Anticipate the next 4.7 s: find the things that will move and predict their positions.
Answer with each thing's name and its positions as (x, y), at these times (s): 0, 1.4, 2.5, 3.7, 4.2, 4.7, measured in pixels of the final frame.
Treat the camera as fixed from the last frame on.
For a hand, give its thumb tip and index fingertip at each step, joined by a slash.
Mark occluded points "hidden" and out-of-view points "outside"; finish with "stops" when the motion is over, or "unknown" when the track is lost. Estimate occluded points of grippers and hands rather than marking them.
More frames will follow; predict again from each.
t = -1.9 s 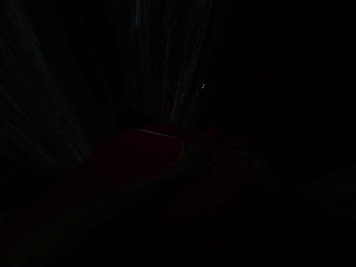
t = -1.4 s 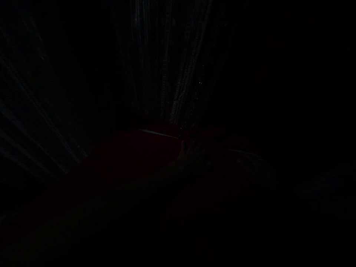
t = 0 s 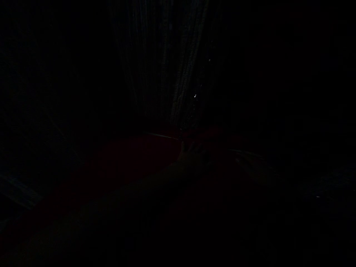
right hand: (234, 157)/(234, 153) (235, 157)/(236, 153) (234, 158)/(230, 152) (234, 160)/(229, 153) (235, 158)/(229, 153) (240, 157)/(243, 152)

